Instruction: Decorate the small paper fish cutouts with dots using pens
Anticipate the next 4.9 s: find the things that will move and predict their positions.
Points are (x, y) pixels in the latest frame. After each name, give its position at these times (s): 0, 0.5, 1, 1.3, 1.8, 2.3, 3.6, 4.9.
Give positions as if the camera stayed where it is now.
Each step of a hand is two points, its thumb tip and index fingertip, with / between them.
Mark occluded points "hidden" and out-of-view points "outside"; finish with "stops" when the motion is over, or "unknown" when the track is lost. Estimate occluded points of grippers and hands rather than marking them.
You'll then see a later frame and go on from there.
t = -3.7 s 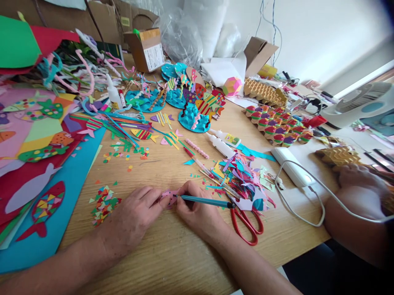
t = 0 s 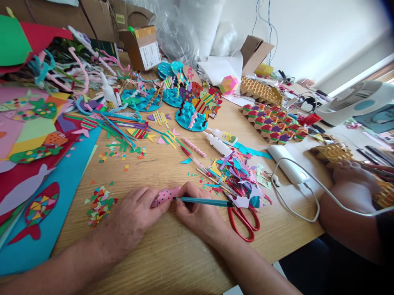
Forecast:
teal pen with black tip: (203, 202) (203, 202) (205, 200) (204, 200) (203, 202) (203, 201) (225, 190) (189, 167)
left hand: (156, 206)/(171, 197) (154, 207)/(172, 199) (153, 207)/(172, 198) (152, 207)/(171, 198) (152, 208)/(171, 199) (152, 207)/(171, 199) (144, 205)/(170, 201) (144, 203)/(172, 200)
right hand: (181, 200)/(178, 201) (181, 201)/(178, 202) (180, 200)/(179, 200) (181, 200)/(179, 201) (180, 200)/(178, 202) (181, 200)/(179, 201) (210, 167)/(198, 168) (202, 157)/(196, 151)

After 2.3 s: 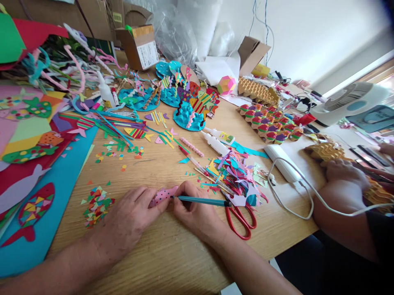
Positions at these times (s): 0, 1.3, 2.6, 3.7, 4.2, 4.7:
teal pen with black tip: (201, 200) (222, 189) (187, 167) stops
red and translucent white pen: (195, 162) (195, 162) (195, 162) (201, 198) (200, 201) (200, 201)
left hand: (150, 206)/(169, 198) (142, 204)/(168, 201) (142, 203)/(170, 199) (147, 203)/(171, 196) stops
right hand: (179, 199)/(177, 200) (208, 167)/(195, 167) (200, 156)/(194, 151) (187, 192)/(181, 191) (182, 196)/(179, 197) (180, 196)/(179, 198)

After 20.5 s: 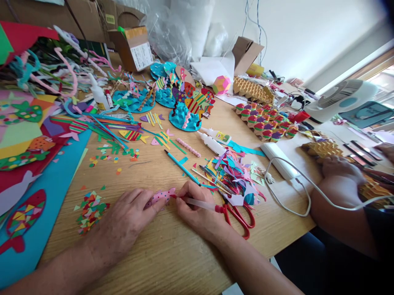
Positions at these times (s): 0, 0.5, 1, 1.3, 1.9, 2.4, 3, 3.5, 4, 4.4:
red and translucent white pen: (198, 202) (198, 203) (198, 203) (197, 202) (198, 202) (197, 203) (223, 205) (203, 208) (194, 178) (183, 182)
left hand: (143, 209)/(166, 198) (143, 208)/(167, 197) (142, 208)/(166, 197) (143, 208)/(166, 197) (141, 208)/(166, 197) (142, 208)/(167, 197) (141, 206)/(165, 199) (136, 194)/(148, 192) (140, 206)/(148, 201) (142, 200)/(147, 201)
right hand: (180, 199)/(180, 202) (180, 199)/(180, 202) (179, 199)/(178, 202) (180, 199)/(179, 203) (180, 199)/(180, 203) (179, 200)/(179, 203) (198, 190)/(199, 192) (200, 190)/(185, 182) (187, 190)/(180, 175) (179, 195)/(176, 191)

